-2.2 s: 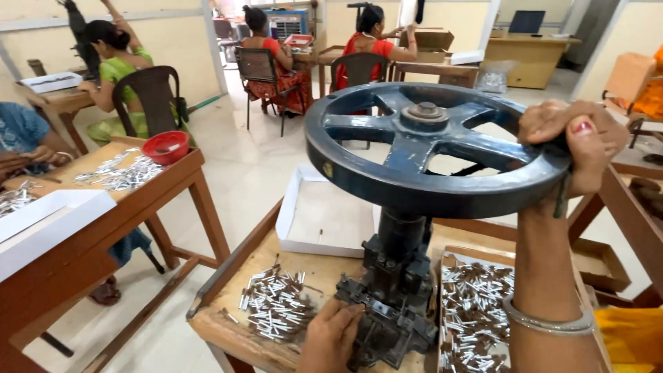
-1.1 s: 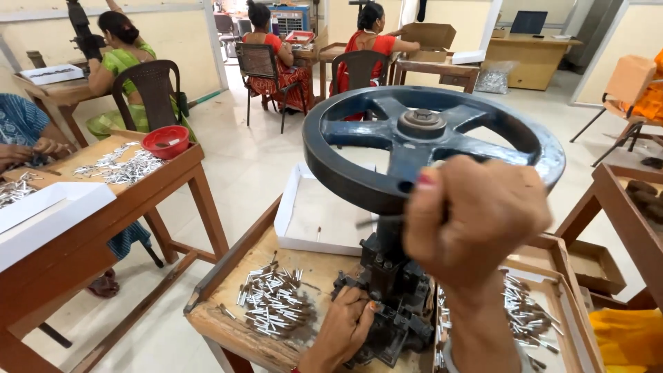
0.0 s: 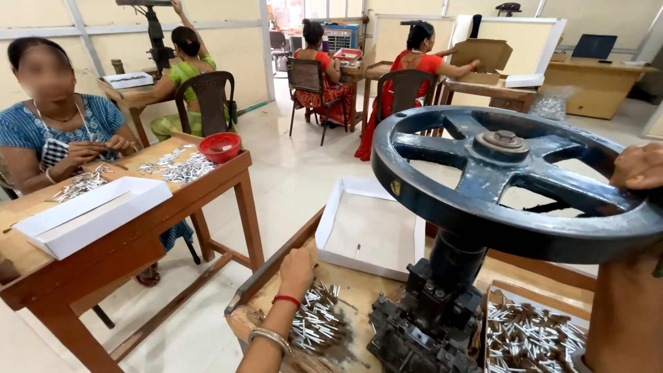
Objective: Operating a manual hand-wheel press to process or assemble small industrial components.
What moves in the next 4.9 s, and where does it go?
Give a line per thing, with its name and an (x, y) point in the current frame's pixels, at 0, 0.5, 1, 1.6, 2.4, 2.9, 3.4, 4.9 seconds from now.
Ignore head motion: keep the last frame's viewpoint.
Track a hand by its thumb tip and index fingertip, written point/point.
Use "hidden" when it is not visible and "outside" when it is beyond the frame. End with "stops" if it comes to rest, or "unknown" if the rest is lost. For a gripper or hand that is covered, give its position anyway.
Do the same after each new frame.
blue spoked press hand-wheel: (501, 163) (497, 163) (495, 162) (490, 169) (491, 162) (491, 158) (489, 160) (486, 160)
left hand: (306, 261)/(306, 262) (399, 332)/(403, 322) (414, 334)/(414, 338) (423, 345)/(423, 338) (294, 266)/(294, 271) (300, 270)/(299, 271) (413, 340)/(409, 335) outside/(429, 363)
right hand: (614, 193)/(627, 183) outside/(640, 184) outside/(638, 187) (601, 204)/(578, 211) unknown

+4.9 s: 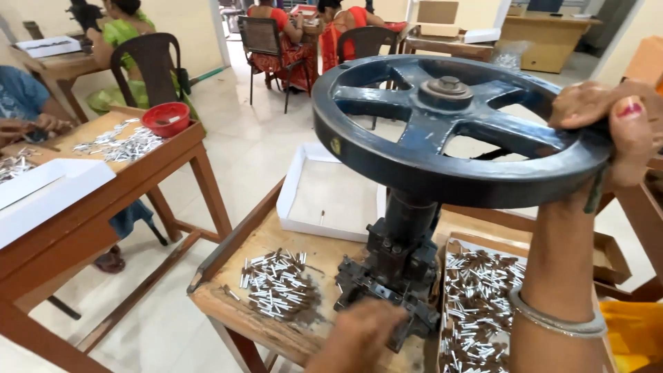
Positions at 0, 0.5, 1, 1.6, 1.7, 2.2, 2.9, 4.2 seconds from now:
blue spoked press hand-wheel: (448, 111) (452, 107) (443, 114) (457, 122) (450, 119) (456, 114) (459, 113) (448, 119)
left hand: (386, 322)/(397, 312) (255, 250)/(255, 254) (379, 300)/(379, 294) (383, 295)/(384, 296) (387, 298)/(385, 298) (417, 342)/(420, 333) (328, 285)/(339, 270) (388, 302)/(387, 298)
right hand: (620, 109)/(576, 130) (627, 108)/(587, 130) (625, 109)/(598, 125) (544, 149)/(523, 178) (497, 151)/(493, 186) (629, 105)/(589, 118) (626, 117)/(586, 135) (543, 157)/(521, 168)

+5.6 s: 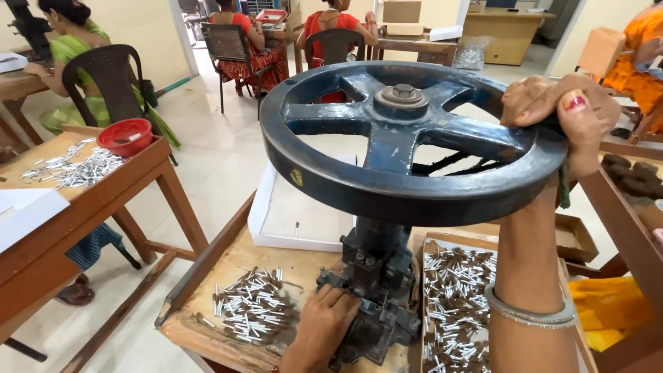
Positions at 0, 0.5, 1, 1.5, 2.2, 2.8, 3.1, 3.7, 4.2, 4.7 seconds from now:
left hand: (359, 314)/(355, 302) (357, 304)/(362, 305) (382, 326)/(385, 320) (256, 268)/(262, 267) (357, 311)/(356, 305) (358, 312)/(358, 308) (367, 316)/(367, 301) (259, 268)/(261, 270) (348, 308)/(352, 297) (356, 302)/(355, 305)
right hand: (568, 104)/(536, 125) (534, 142)/(508, 153) (571, 109)/(536, 128) (558, 108)/(538, 125) (567, 104)/(531, 119) (470, 161)/(460, 176) (556, 125)/(524, 136) (551, 102)/(524, 122) (564, 97)/(529, 119) (554, 105)/(524, 125)

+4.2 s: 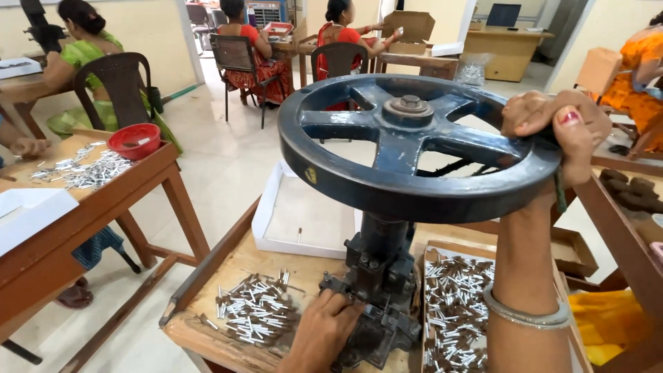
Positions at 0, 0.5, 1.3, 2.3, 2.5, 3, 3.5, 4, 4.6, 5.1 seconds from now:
small silver pin with brown tip: hidden hidden hidden (300, 289) (356, 307) (363, 307) hidden hidden hidden hidden
small silver pin with brown tip: hidden hidden hidden hidden hidden hidden hidden hidden (298, 277) (363, 312)
left hand: (353, 315)/(357, 304) (362, 309)/(360, 312) (399, 342)/(406, 334) (300, 293)/(299, 289) (351, 319)/(353, 309) (358, 310)/(360, 312) (363, 322)/(367, 312) (305, 286)/(307, 278) (299, 283)/(295, 280) (361, 315)/(356, 314)
right hand: (570, 116)/(536, 136) (561, 124)/(532, 141) (581, 110)/(547, 130) (571, 115)/(540, 131) (573, 112)/(541, 128) (566, 122)/(538, 138) (538, 159)/(514, 170) (555, 153)/(526, 149) (568, 122)/(535, 135) (564, 119)/(531, 135)

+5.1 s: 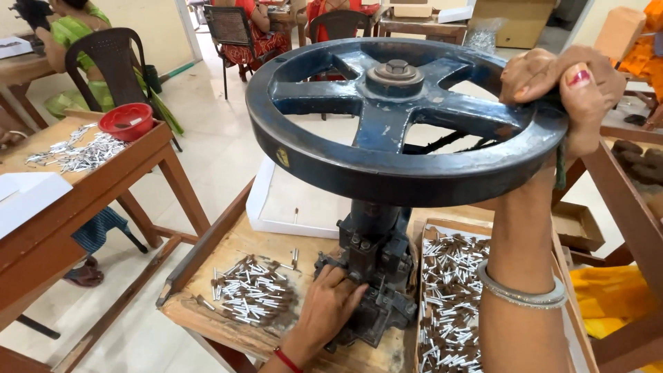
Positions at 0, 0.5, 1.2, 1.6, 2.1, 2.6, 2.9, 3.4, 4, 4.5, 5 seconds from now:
blue spoked press hand-wheel: (397, 98) (400, 105) (407, 93) (410, 95) (395, 98) (404, 98) (397, 99) (414, 94) (401, 93) (395, 95) (396, 98)
small silver pin with brown tip: hidden hidden hidden hidden hidden hidden hidden hidden (302, 252) (357, 279) hidden
left hand: (361, 287)/(356, 286) (361, 292)/(361, 291) (297, 247)/(305, 239) (280, 258)/(281, 257) (358, 289)/(353, 285) (353, 283)/(359, 284) (364, 293)/(363, 285) (330, 271)/(326, 268) (301, 260)/(298, 256) (358, 284)/(355, 284) (356, 289)/(357, 288)
right hand: (573, 76)/(536, 95) (454, 142)/(449, 164) (580, 71)/(541, 100) (582, 74)/(543, 91) (563, 64)/(532, 87) (548, 105)/(524, 120) (514, 125)/(491, 140) (561, 81)/(533, 98) (573, 68)/(538, 92) (569, 68)/(530, 93) (451, 145)/(449, 170)

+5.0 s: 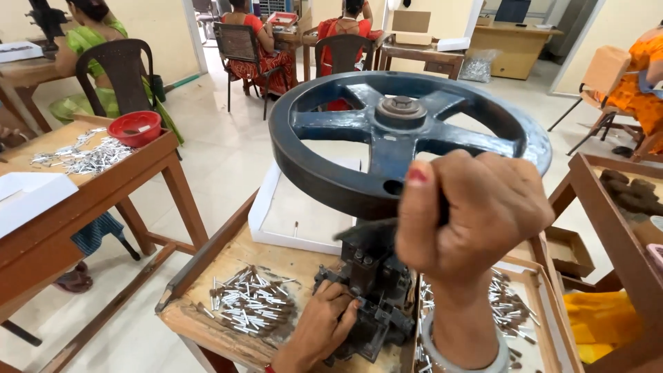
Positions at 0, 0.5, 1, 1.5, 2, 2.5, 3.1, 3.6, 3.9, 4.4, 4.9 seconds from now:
blue spoked press hand-wheel: (402, 128) (408, 123) (411, 122) (402, 124) (407, 126) (409, 118) (416, 122) (405, 124) (403, 125) (411, 119) (407, 118)
left hand: (355, 308)/(355, 307) (388, 347)/(388, 340) (292, 283)/(297, 276) (350, 312)/(351, 302) (352, 305)/(353, 308) (365, 317)/(365, 312) (284, 298)/(289, 295) (346, 313)/(351, 303) (357, 306)/(351, 306) (354, 324)/(358, 298) (349, 310)/(357, 300)
right hand: (452, 173)/(450, 195) (548, 117)/(529, 126) (560, 110)/(530, 128) (560, 106)/(528, 127) (549, 126)/(525, 142) (565, 131)/(531, 148) (566, 111)/(539, 124) (571, 102)/(534, 119) (565, 100)/(531, 124) (556, 105)/(527, 129) (565, 103)/(531, 122)

